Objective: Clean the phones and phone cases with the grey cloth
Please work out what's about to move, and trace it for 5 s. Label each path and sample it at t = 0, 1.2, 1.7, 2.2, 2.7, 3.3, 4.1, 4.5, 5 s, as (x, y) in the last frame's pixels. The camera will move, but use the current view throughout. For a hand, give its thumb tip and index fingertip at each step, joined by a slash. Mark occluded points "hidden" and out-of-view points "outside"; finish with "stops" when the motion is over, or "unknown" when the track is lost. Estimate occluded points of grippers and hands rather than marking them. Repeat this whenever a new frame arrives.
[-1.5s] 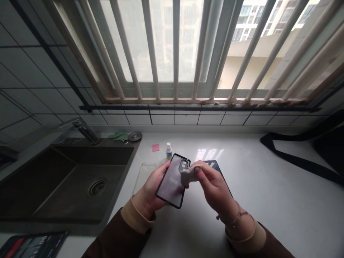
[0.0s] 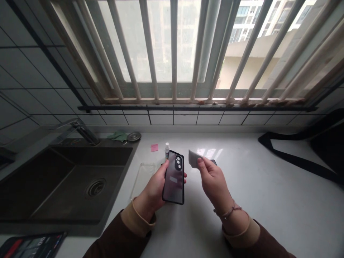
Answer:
black-rimmed translucent phone case: (174, 178) (170, 172) (173, 172) (181, 183) (175, 175) (177, 177) (181, 181) (171, 171) (179, 181)
grey cleaning cloth: (195, 159) (169, 193) (199, 162) (184, 165) (177, 174) (197, 164) (183, 167) (180, 176) (203, 159)
left hand: (169, 161)/(183, 167) (164, 157)/(181, 162) (166, 158)/(181, 160) (181, 165)/(185, 167) (171, 160)/(175, 161) (175, 162)/(177, 165) (176, 168)/(178, 166) (166, 160)/(167, 159) (176, 164)/(180, 164)
right hand: (198, 161)/(191, 156) (179, 191)/(170, 195) (208, 156)/(198, 156) (190, 169)/(181, 163) (184, 177)/(176, 176) (202, 155)/(196, 164) (192, 169)/(183, 167) (186, 178)/(181, 182) (209, 157)/(202, 162)

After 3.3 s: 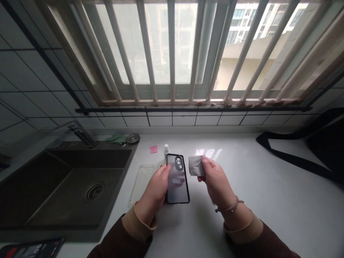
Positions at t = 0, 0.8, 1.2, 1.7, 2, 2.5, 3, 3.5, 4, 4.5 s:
black-rimmed translucent phone case: (177, 178) (181, 183) (171, 173) (179, 183) (179, 186) (173, 179) (163, 172) (175, 184) (180, 207) (178, 199)
grey cleaning cloth: (196, 166) (183, 168) (180, 178) (203, 160) (194, 160) (184, 169) (180, 183) (197, 167) (190, 169) (192, 166)
left hand: (175, 164)/(177, 166) (176, 170)/(178, 168) (165, 162)/(167, 161) (176, 165)/(179, 165) (178, 167)/(182, 166) (166, 161)/(171, 161) (153, 158)/(161, 157) (170, 161)/(176, 165) (188, 175)/(189, 185) (182, 169)/(183, 179)
right hand: (201, 156)/(196, 165) (191, 170)/(183, 169) (186, 179)/(181, 183) (209, 158)/(202, 163) (197, 163)/(190, 159) (189, 175)/(180, 167) (187, 191)/(174, 183) (203, 161)/(196, 165) (196, 164)/(195, 174) (198, 164)/(190, 165)

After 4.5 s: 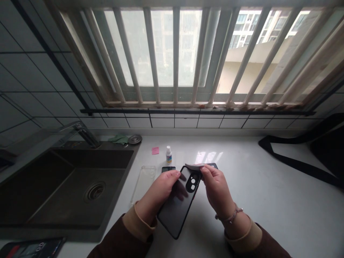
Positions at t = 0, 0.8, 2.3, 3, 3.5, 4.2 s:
black-rimmed translucent phone case: (180, 201) (175, 187) (162, 178) (176, 188) (168, 181) (172, 181)
grey cleaning cloth: (194, 168) (183, 172) (186, 203) (180, 173) (168, 206) (172, 185)
left hand: (183, 171)/(184, 181) (174, 166)/(177, 167) (158, 157)/(169, 157) (175, 163)/(186, 166) (162, 159)/(177, 163) (166, 160)/(180, 169)
right hand: (200, 167)/(192, 167) (192, 182)/(182, 170) (189, 192)/(183, 199) (189, 181)/(176, 170) (182, 211)/(166, 208) (180, 193)/(167, 185)

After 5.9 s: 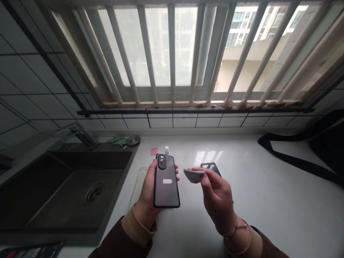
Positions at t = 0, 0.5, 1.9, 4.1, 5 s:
black-rimmed translucent phone case: (166, 181) (166, 182) (177, 194) (189, 192) (190, 184)
grey cleaning cloth: (194, 175) (161, 205) (198, 163) (194, 177) (192, 177)
left hand: (159, 161)/(174, 164) (157, 161)/(171, 168) (171, 168)/(181, 168) (181, 171)/(187, 183) (187, 188)/(186, 179)
right hand: (201, 176)/(192, 173) (171, 228)/(155, 222) (204, 164)/(197, 158) (196, 169)/(193, 174) (195, 171)/(193, 176)

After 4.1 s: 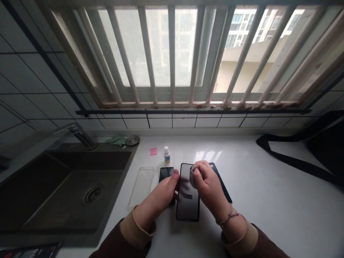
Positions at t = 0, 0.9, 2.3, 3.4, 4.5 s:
black-rimmed translucent phone case: (188, 192) (189, 184) (189, 182) (185, 184) (185, 184)
grey cleaning cloth: (193, 176) (191, 177) (198, 175) (199, 175) (209, 162)
black smartphone: (220, 182) (220, 182) (220, 182) (210, 183) (206, 176)
left hand: (180, 171)/(186, 183) (186, 187)/(185, 179) (197, 209)/(199, 207) (207, 224)/(206, 199) (200, 206)/(202, 189)
right hand: (195, 169)/(192, 174) (194, 171)/(192, 176) (204, 169)/(203, 169) (203, 170)/(203, 170) (212, 156)/(211, 159)

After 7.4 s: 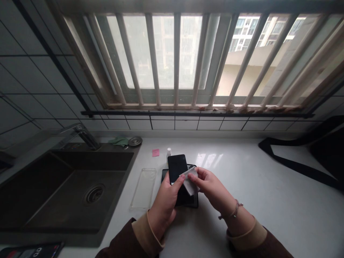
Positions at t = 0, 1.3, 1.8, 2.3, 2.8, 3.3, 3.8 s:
grey cleaning cloth: (189, 180) (184, 170) (182, 177) (193, 183) (201, 172) (204, 171) (194, 181)
black smartphone: (180, 179) (187, 189) (185, 185) (192, 192) (196, 199) (195, 198) (191, 194)
left hand: (185, 173)/(182, 169) (181, 173)/(194, 175) (176, 169)/(192, 172) (182, 175)/(202, 189) (188, 179)/(208, 205) (189, 178)/(206, 200) (183, 176)/(201, 185)
right hand: (189, 173)/(189, 178) (189, 180)/(181, 172) (190, 181)/(181, 177) (186, 179)/(191, 160) (197, 165)/(198, 167) (203, 163)/(205, 156) (188, 176)/(197, 155)

